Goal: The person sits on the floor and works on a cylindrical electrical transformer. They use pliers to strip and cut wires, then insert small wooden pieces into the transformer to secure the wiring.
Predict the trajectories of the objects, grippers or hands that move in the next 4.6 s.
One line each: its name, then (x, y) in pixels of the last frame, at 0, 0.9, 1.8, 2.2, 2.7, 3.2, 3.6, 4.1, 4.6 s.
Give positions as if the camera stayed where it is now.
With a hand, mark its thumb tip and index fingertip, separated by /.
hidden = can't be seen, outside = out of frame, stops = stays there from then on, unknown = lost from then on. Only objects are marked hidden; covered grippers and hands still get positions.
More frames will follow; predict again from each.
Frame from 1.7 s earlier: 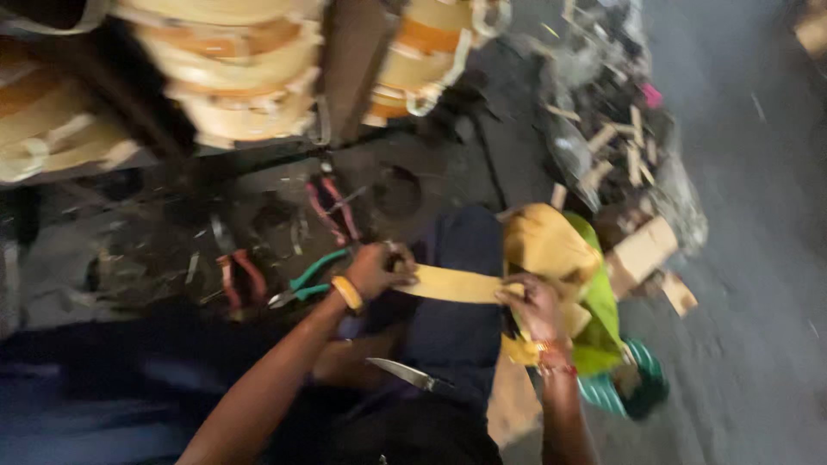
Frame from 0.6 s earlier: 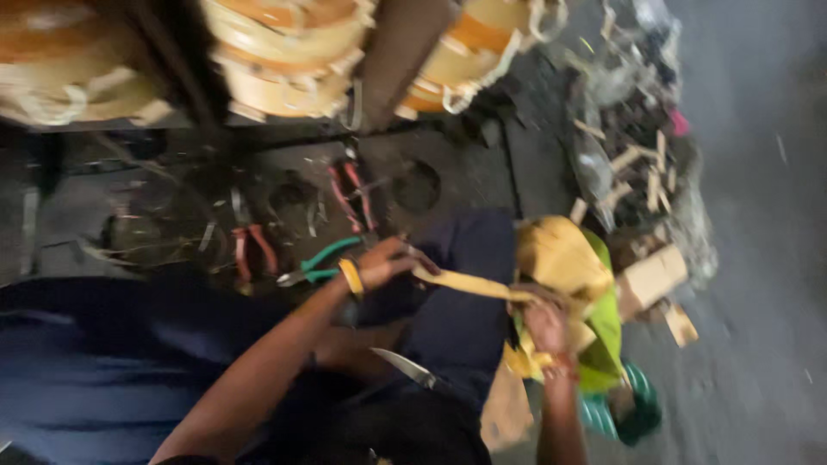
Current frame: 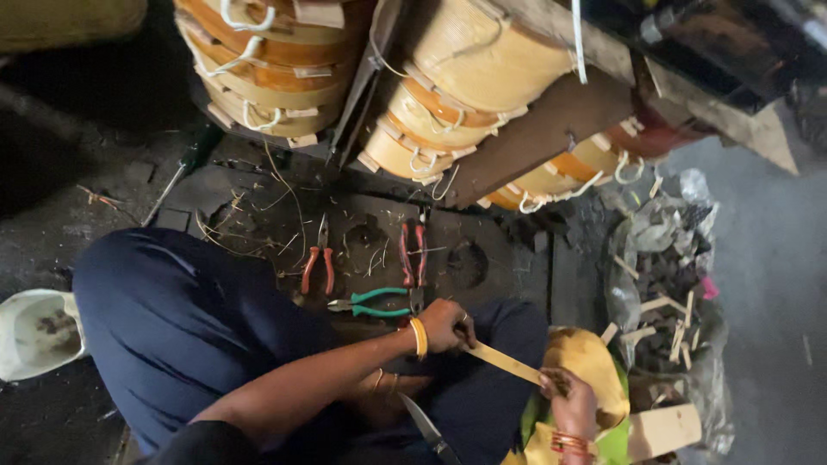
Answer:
yellow paper strip: (505, 363) (385, 183) (366, 199) (384, 190) (377, 226) (348, 243) (330, 247) (315, 232) (304, 179)
left hand: (465, 348)/(474, 341) (328, 183)/(331, 173) (342, 188)/(345, 193) (352, 197)/(367, 178) (338, 174)/(341, 167) (339, 176)/(346, 165) (334, 177)/(347, 169) (315, 162)/(304, 126) (209, 75)/(219, 51)
right hand: (546, 373)/(550, 370) (445, 173)/(450, 161) (84, 364)/(91, 357) (80, 364)/(80, 360) outside (350, 205)/(324, 168) (359, 197)/(334, 187) (323, 159)/(321, 157) (289, 110)/(285, 120)

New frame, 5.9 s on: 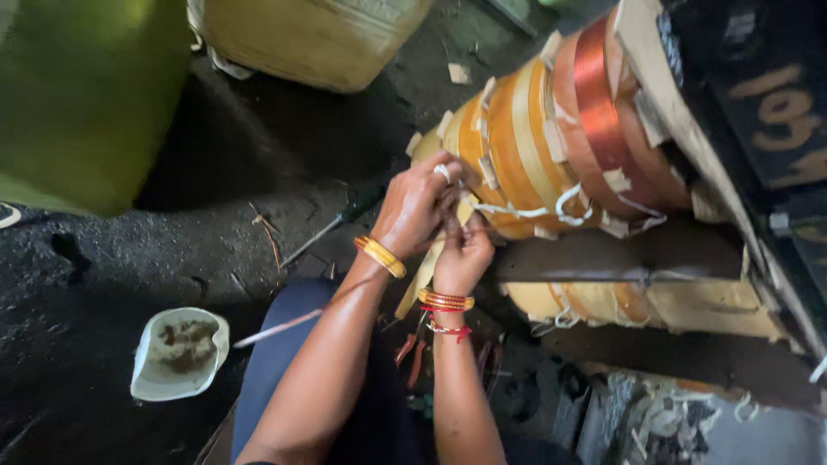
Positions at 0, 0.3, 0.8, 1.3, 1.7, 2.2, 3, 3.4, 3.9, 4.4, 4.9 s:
yellow paper strip: (429, 262) (449, 343) (443, 374) (440, 386) stops
red and black handled pliers: (480, 374) (480, 374) (480, 374) (483, 369) (512, 365) (487, 303) (470, 291) (472, 288) (473, 289) (468, 290) (473, 285)
left hand: (454, 194)/(464, 179) (484, 208)/(482, 199) (495, 215)/(474, 207) (486, 225)/(485, 214) (491, 217)/(482, 208) (484, 218)/(489, 210) (482, 213)/(489, 211) (481, 213)/(489, 210) (487, 223)/(496, 211) (491, 219)/(494, 208) (488, 215)/(491, 208)
right hand: (448, 212)/(451, 207) (449, 304)/(438, 298) (446, 355)/(451, 344) (471, 393)/(470, 364) (517, 388)/(531, 364) (487, 334)/(469, 299) (463, 313)/(449, 287) (464, 310)/(453, 282) (467, 308)/(459, 289) (452, 315)/(457, 277) (442, 313)/(500, 286)

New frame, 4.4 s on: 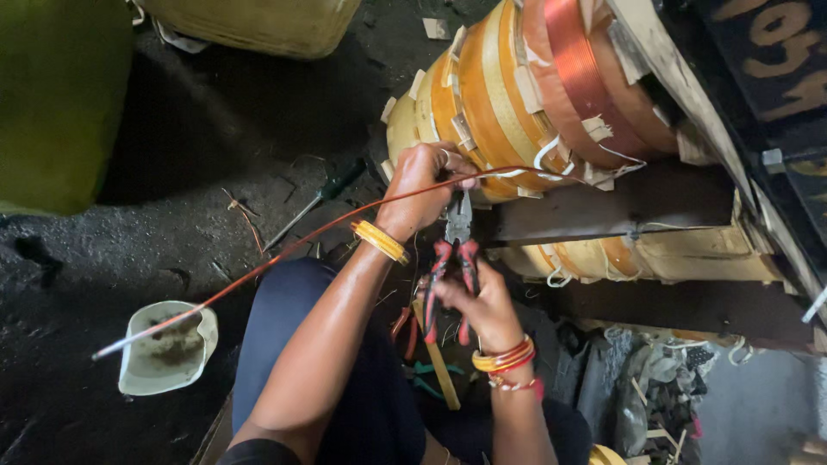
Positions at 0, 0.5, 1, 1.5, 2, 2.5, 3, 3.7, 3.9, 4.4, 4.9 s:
red and black handled pliers: (455, 258) (461, 255) (453, 259) (464, 260) (465, 250) (457, 258) (470, 259) (483, 252) (486, 250) (471, 258) (470, 254)
right hand: (437, 285)/(441, 246) (430, 284)/(486, 252) (467, 314)/(437, 263) (479, 277)/(440, 256) (435, 291)/(486, 255) (485, 317)/(448, 279) (485, 307)/(444, 251) (501, 299)/(471, 254) (499, 296)/(475, 264) (472, 290)/(449, 263) (438, 308)/(484, 248)

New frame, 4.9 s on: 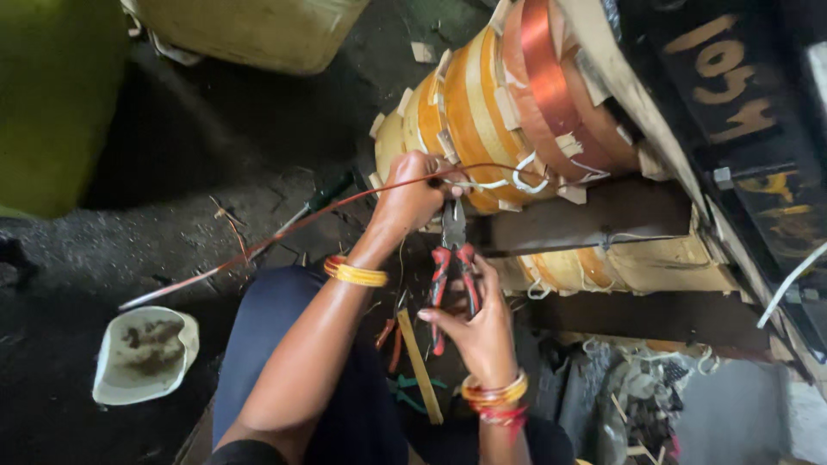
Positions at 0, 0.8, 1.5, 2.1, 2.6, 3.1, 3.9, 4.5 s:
yellow paper strip: (420, 366) (420, 366) (420, 366) (429, 348) (431, 325) (467, 347) (405, 246) (394, 234)
red and black handled pliers: (454, 262) (455, 262) (458, 335) (451, 331) (451, 331) hidden hidden hidden
left hand: (453, 189)/(461, 178) (452, 179)/(463, 176) (439, 188)/(457, 180) (465, 186)/(464, 175) (410, 159)/(410, 170) (401, 192)/(384, 187) (435, 193)/(444, 165) (425, 182)/(436, 159)
right hand: (422, 315)/(467, 258) (476, 318)/(435, 265) (461, 369)/(459, 342) (409, 329)/(413, 327) (410, 329)/(423, 318) (447, 301)/(453, 289) (435, 201)/(450, 183) (432, 182)/(436, 172)

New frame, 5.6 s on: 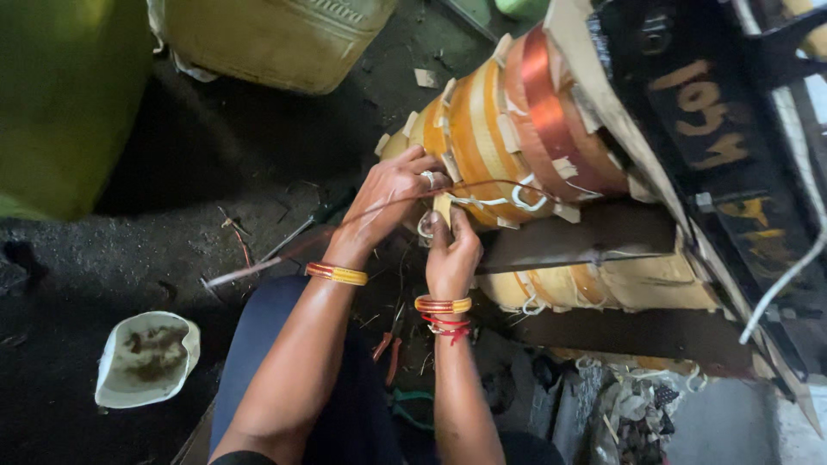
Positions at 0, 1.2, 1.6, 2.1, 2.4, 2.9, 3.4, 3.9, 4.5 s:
yellow paper strip: (442, 211) (459, 178) (481, 142) (497, 153) (477, 147) (467, 184) (454, 224) (456, 244) (499, 160)
left hand: (433, 198)/(446, 186) (439, 185)/(438, 179) (442, 193)/(447, 183) (441, 208)/(455, 183) (438, 207)/(461, 188) (439, 210)/(457, 191) (442, 202)/(452, 189) (445, 199)/(448, 188) (449, 202)/(461, 188)
right hand: (435, 212)/(438, 208) (449, 213)/(463, 196) (442, 216)/(456, 189) (448, 214)/(463, 186) (446, 218)/(468, 189) (442, 216)/(454, 215) (443, 248)/(455, 253) (474, 224)/(453, 227) (453, 225)/(467, 192)

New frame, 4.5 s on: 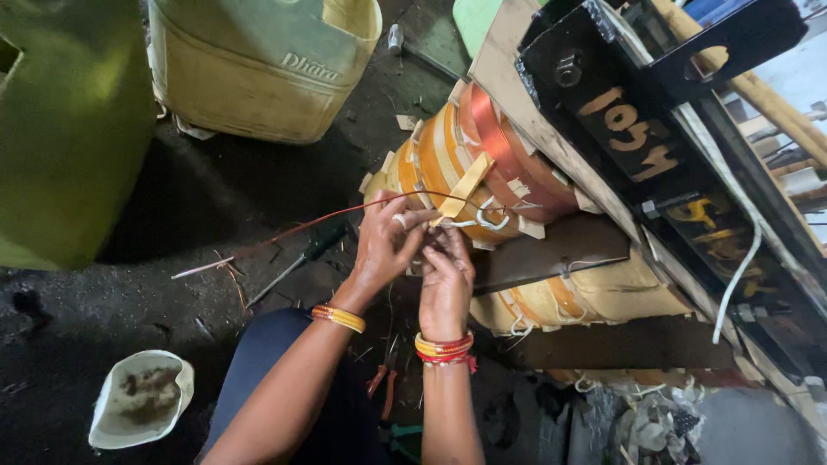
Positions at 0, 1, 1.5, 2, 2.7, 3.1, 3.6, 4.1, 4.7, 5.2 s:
yellow paper strip: (465, 187) (439, 230) (444, 267) (464, 192) (442, 196) (444, 253) (455, 249) (458, 195) (450, 208) (453, 255)
left hand: (423, 228)/(432, 215) (424, 238)/(436, 221) (429, 231)/(433, 218) (432, 223)/(426, 218) (434, 236)/(438, 222) (436, 237)/(440, 221) (435, 236)/(436, 226) (441, 224)/(430, 219) (444, 239)/(451, 222) (444, 235)/(447, 223)
right hand: (430, 250)/(441, 219) (425, 245)/(443, 241) (449, 287)/(438, 299) (481, 250)/(456, 244) (434, 252)/(447, 223) (436, 270)/(448, 266) (464, 244)/(449, 252) (457, 239)/(451, 224) (445, 253)/(453, 228) (455, 274)/(459, 274)

